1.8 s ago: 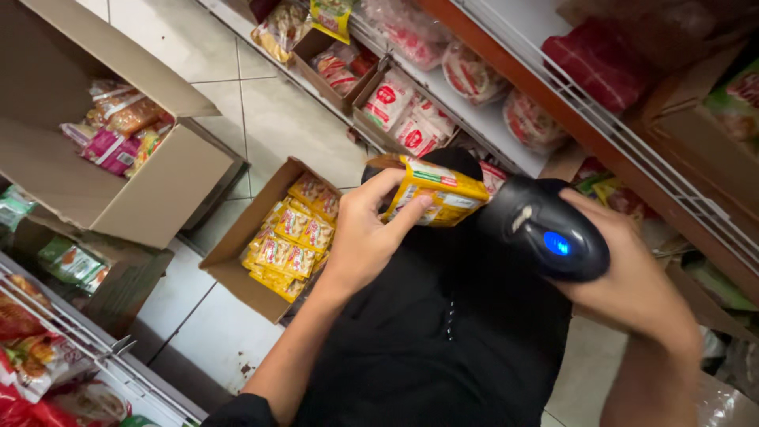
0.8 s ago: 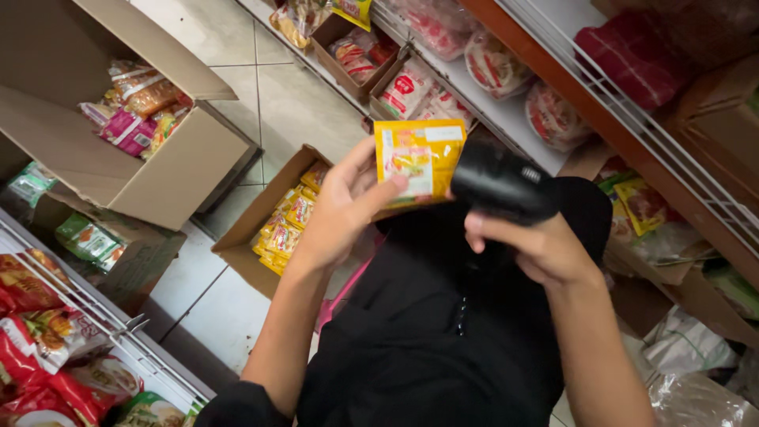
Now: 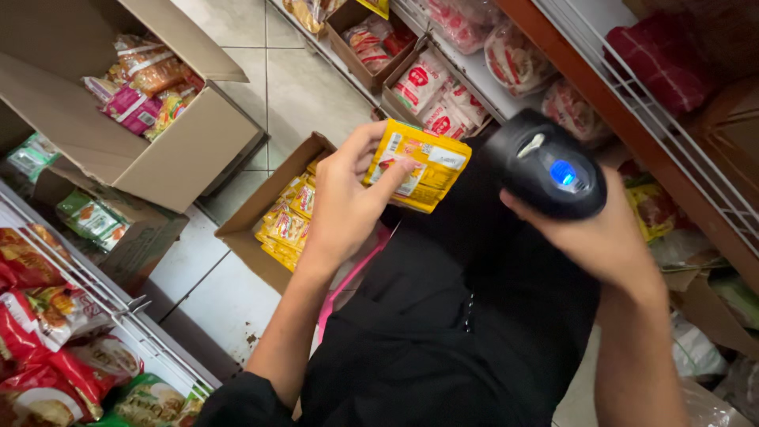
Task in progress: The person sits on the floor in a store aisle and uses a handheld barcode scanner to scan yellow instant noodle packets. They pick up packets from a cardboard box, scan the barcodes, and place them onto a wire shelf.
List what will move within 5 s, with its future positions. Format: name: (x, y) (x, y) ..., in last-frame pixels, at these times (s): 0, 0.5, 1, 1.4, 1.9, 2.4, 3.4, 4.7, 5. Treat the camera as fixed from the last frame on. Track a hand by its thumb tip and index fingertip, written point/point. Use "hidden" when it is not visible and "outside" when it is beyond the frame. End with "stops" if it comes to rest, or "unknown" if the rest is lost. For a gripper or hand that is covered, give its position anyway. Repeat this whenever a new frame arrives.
black handheld barcode scanner: (548, 168) (517, 222) (521, 199) (538, 187) (540, 225) (544, 233) (553, 204) (543, 258) (541, 272)
strip of yellow Masako packets: (417, 166) (440, 182) (438, 180) (450, 177) (454, 186) (461, 188) (449, 190) (465, 194) (465, 192)
left hand: (411, 162)/(404, 132) (434, 178)/(427, 146) (436, 184)/(427, 145) (438, 196)/(435, 165) (450, 190)/(443, 163) (458, 194)/(458, 167) (441, 197)/(435, 174) (458, 195)/(456, 169) (460, 193)/(453, 166)
right hand: (508, 203)/(518, 151) (537, 266)/(522, 212) (489, 240)/(495, 203) (507, 211)/(489, 180) (555, 263)/(546, 213) (567, 280)/(546, 217) (514, 238)/(528, 195) (559, 316)/(554, 246) (551, 314)/(552, 245)

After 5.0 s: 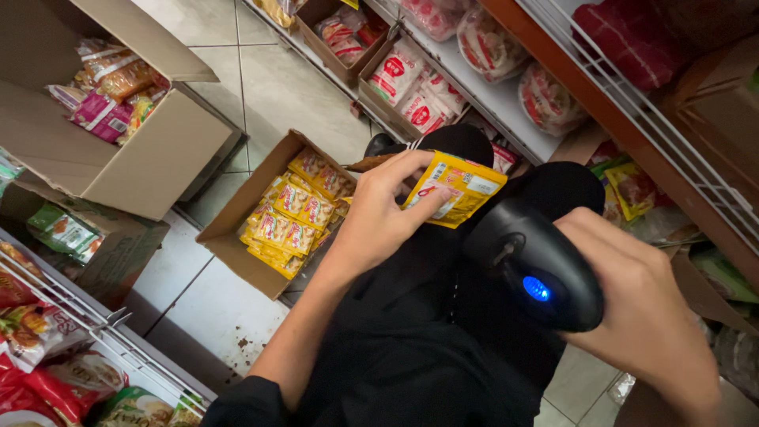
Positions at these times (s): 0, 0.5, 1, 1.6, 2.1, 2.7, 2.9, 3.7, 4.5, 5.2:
black handheld barcode scanner: (534, 267) (549, 191) (579, 201) (561, 258) (540, 194) (510, 208) (500, 231) (531, 165) (559, 242) (552, 187)
strip of yellow Masako packets: (454, 190) (453, 161) (458, 187) (464, 190) (452, 172) (424, 193) (429, 192) (448, 189) (459, 203) (454, 198)
left hand: (449, 191)/(441, 164) (440, 201)/(433, 136) (448, 189)/(444, 164) (454, 191)/(447, 164) (444, 218)/(441, 147) (429, 196)/(427, 179) (432, 195)/(428, 177) (434, 207)/(430, 186) (455, 208)/(452, 175) (447, 221)/(443, 170)
right hand: (545, 309)/(543, 240) (505, 228)/(506, 185) (529, 239)/(542, 198) (576, 296)/(562, 230) (504, 235)/(492, 201) (514, 250)/(510, 205) (525, 274)/(504, 219) (500, 192)/(493, 159) (571, 290)/(550, 220) (518, 223)/(507, 179)

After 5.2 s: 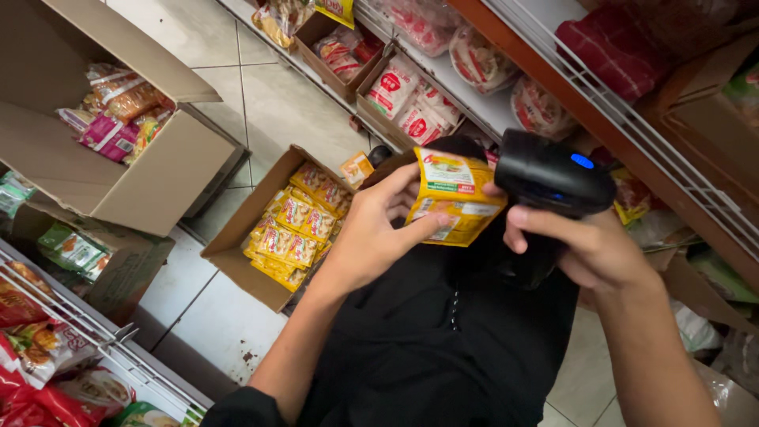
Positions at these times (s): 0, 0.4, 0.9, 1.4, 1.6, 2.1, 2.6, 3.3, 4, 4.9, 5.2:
black handheld barcode scanner: (550, 184) (544, 214) (542, 244) (527, 155) (546, 116) (622, 55) (723, 71) (481, 146) (559, 103) outside outside
strip of yellow Masako packets: (453, 198) (445, 199) (448, 199) (436, 180) (435, 136) (466, 91) (477, 77) (406, 89) (477, 41) (633, 75) (587, 108)
left hand: (447, 221)/(442, 170) (440, 216)/(436, 179) (447, 218)/(443, 178) (362, 133)/(378, 132) (358, 137)/(381, 134) (398, 183)/(393, 168) (371, 160)/(365, 156) (369, 132)/outside outside outside outside
right hand: (517, 221)/(505, 178) (547, 257)/(540, 205) (564, 288)/(540, 222) (498, 189)/(468, 154) (522, 146)/(483, 112) (610, 82)/(556, 55) (667, 91)/(668, 40) (461, 134)/(456, 135) (522, 111)/(517, 90) outside (748, 82)/outside

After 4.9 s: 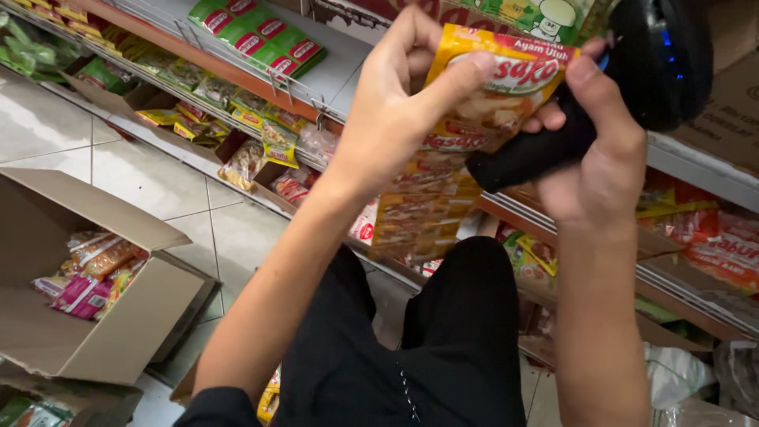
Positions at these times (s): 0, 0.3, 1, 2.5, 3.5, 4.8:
black handheld barcode scanner: (634, 83) (593, 108) (529, 158) (522, 153) (498, 181) (494, 192)
strip of yellow Masako packets: (457, 136) (444, 161) (442, 171) (432, 194) (413, 177) (441, 226)
left hand: (478, 64)/(451, 55) (431, 96)/(412, 68) (441, 170)/(431, 127) (435, 169)/(431, 146) (419, 156)/(415, 128) (392, 223)/(405, 204)
right hand: (580, 74)/(584, 67) (529, 128)/(545, 103) (473, 188)/(491, 156) (470, 180)/(483, 152) (456, 207)/(468, 173) (477, 199)/(470, 203)

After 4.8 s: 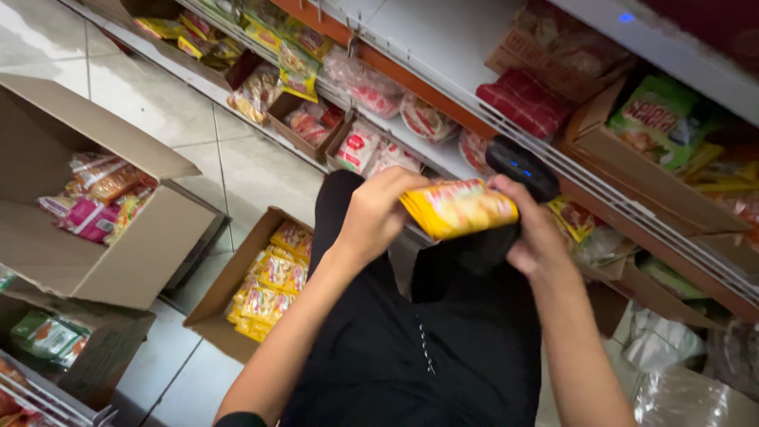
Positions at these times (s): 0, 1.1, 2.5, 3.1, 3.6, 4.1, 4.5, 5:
black handheld barcode scanner: (519, 173) (506, 209) outside outside outside outside outside outside
strip of yellow Masako packets: (459, 209) (451, 248) (586, 52) outside outside outside outside outside
left hand: (407, 204)/(424, 184) (427, 200)/(430, 193) (575, 10)/outside outside outside outside outside outside
right hand: (500, 180)/(491, 183) (484, 228)/(477, 208) (650, 48)/(672, 14) outside outside outside outside outside

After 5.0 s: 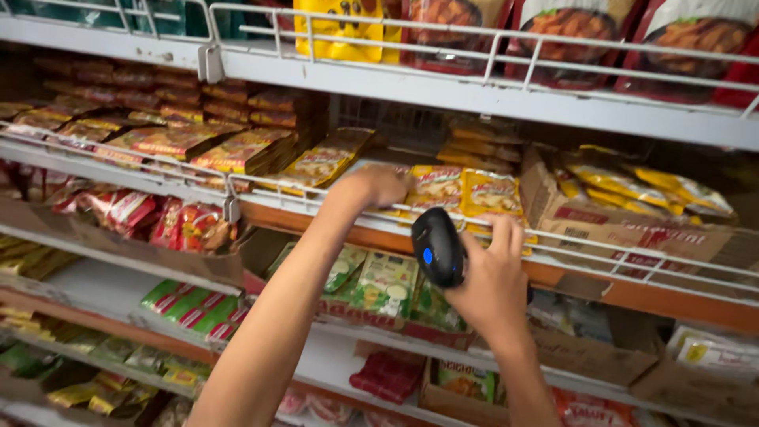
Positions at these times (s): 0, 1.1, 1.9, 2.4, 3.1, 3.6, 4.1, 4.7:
black handheld barcode scanner: (439, 247) outside outside outside outside outside outside outside
left hand: (418, 178)/(403, 178) outside outside outside outside outside outside outside
right hand: (444, 272)/(456, 242) outside outside outside outside outside outside outside

